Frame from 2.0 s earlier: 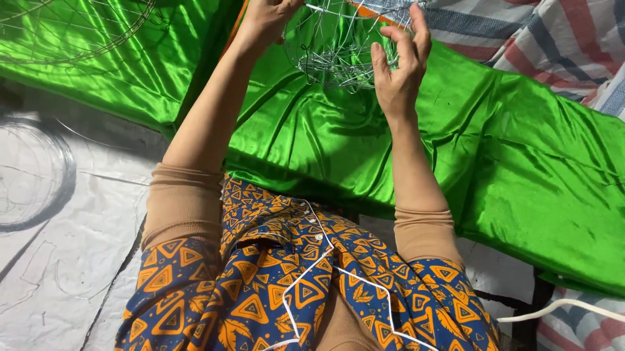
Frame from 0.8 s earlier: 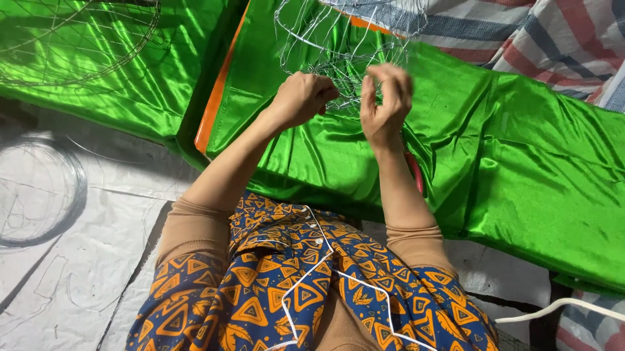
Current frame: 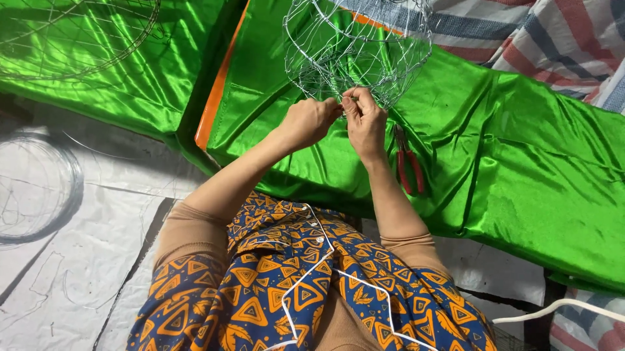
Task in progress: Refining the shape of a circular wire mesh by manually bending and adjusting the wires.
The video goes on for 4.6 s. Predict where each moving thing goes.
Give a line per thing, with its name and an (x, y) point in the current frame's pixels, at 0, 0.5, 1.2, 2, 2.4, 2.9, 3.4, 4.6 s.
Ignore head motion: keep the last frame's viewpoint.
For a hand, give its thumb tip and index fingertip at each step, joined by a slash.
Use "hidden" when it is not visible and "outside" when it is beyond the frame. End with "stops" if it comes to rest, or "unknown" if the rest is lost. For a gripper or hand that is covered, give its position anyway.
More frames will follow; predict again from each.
small silver wire mesh basket: (357, 49) (360, 54) (364, 53) (361, 56) (359, 57) (354, 72) (360, 72) (347, 60)
left hand: (338, 113)/(331, 114) (340, 119)/(336, 122) (342, 123)/(333, 124) (341, 125)/(331, 125) (340, 127)/(332, 128) (332, 138)/(327, 138) (273, 67)/(274, 55) (317, 107)/(325, 86)
right hand: (346, 97)/(344, 98) (347, 103)/(347, 108) (351, 103)/(348, 107) (350, 107)/(348, 103) (346, 110)/(345, 105) (404, 115)/(403, 112) (404, 114)/(425, 100) (425, 25)/(417, 12)

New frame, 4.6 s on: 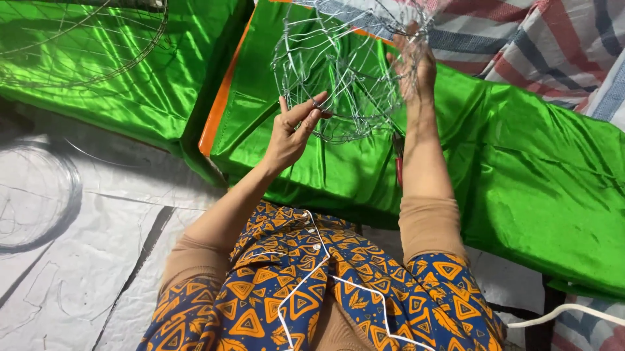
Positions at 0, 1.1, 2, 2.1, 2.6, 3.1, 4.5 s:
small silver wire mesh basket: (347, 70) (353, 86) (360, 60) (360, 59) (362, 58) (360, 60) (359, 67)
left hand: (319, 113)/(326, 94) (290, 113)/(294, 101) (317, 84)/(312, 67) (317, 80)/(312, 64) (326, 70)/(316, 45) (341, 93)/(323, 39) (331, 82)/(322, 47)
right hand: (420, 38)/(412, 26) (353, 125)/(360, 111) (396, 58)/(393, 46) (395, 58)/(392, 45) (388, 68)/(390, 55) (368, 81)/(377, 61) (364, 113)/(393, 85)

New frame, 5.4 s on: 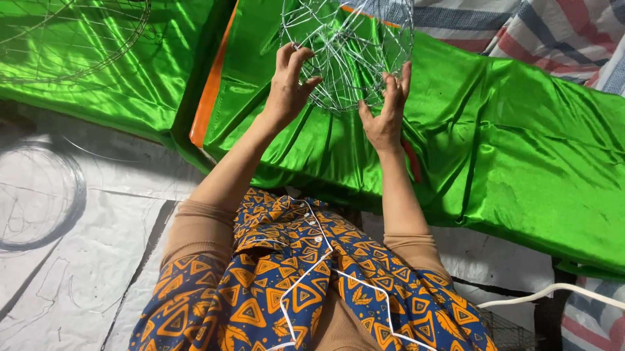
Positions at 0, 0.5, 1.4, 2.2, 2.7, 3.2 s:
left hand: (320, 79)/(311, 54) (329, 85)/(319, 55) (325, 78)/(327, 49) (338, 42)/(332, 1) (343, 42)/(333, 15) (357, 26)/outside
right hand: (360, 98)/(390, 73) (358, 96)/(397, 68) (365, 106)/(400, 68) (359, 67)/(386, 47) (374, 56)/(382, 56) (369, 58)/(381, 57)

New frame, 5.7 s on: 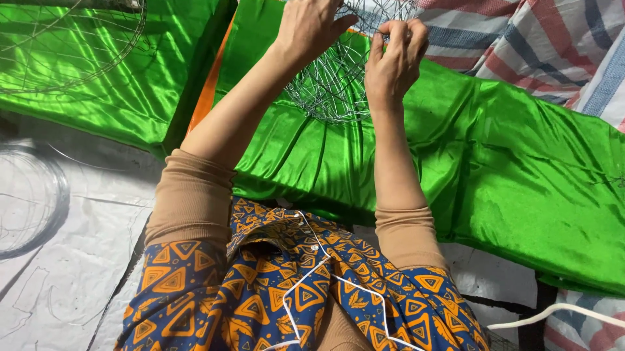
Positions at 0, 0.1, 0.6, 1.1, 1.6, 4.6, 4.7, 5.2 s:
right hand: (376, 34)/(384, 32) (376, 34)/(386, 32) (373, 34)/(380, 32) (370, 32)/(376, 31) (371, 32)/(375, 27) outside outside (361, 7)/outside

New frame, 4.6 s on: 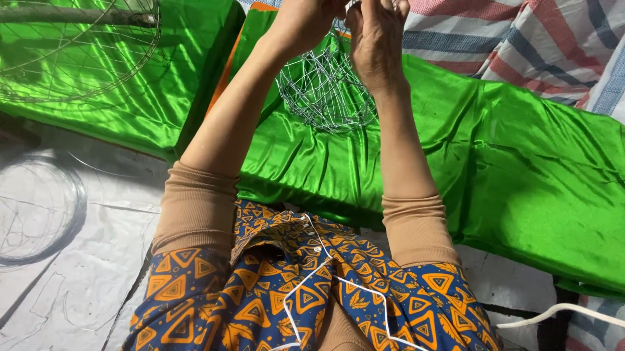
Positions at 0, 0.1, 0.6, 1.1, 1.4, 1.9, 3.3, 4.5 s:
small silver wire mesh basket: (333, 64) (333, 64) (337, 63) (339, 66) (340, 65) (346, 64) (342, 69) (337, 70)
right hand: (350, 6)/outside (349, 7)/outside (358, 15)/outside (360, 13)/outside (363, 1)/outside (373, 8)/(370, 5) (371, 57)/(388, 30) (372, 61)/(386, 31)

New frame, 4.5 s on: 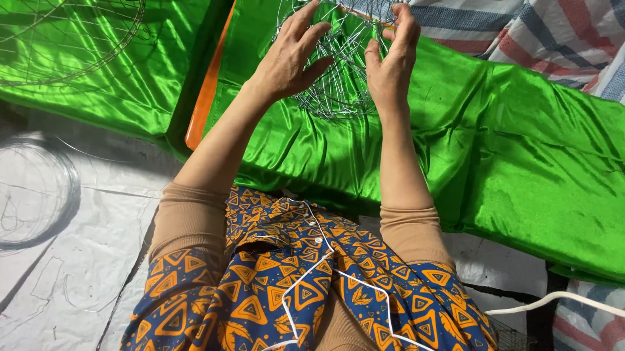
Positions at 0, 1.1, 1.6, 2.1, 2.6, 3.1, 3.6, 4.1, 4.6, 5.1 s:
small silver wire mesh basket: (339, 52) (342, 49) (340, 50) (341, 48) (342, 48) (339, 48) (341, 50) (338, 48) (339, 22) (342, 35)
left hand: (332, 57)/(327, 26) (348, 33)/(322, 34) (348, 29)/(329, 13) (355, 26)/(327, 13) (341, 26)/(321, 21) (318, 81)/(314, 62) (320, 95)/(318, 69) (316, 110)/(315, 81) (322, 119)/(315, 82) (318, 119)/(319, 86)
right hand: (378, 42)/(394, 8) (376, 44)/(393, 11) (374, 37)/(391, 10) (369, 36)/(390, 8) (373, 39)/(393, 9) (376, 39)/(400, 10) (381, 42)/(405, 13) (381, 44)/(403, 15) (381, 40)/(398, 11) (379, 47)/(401, 19)

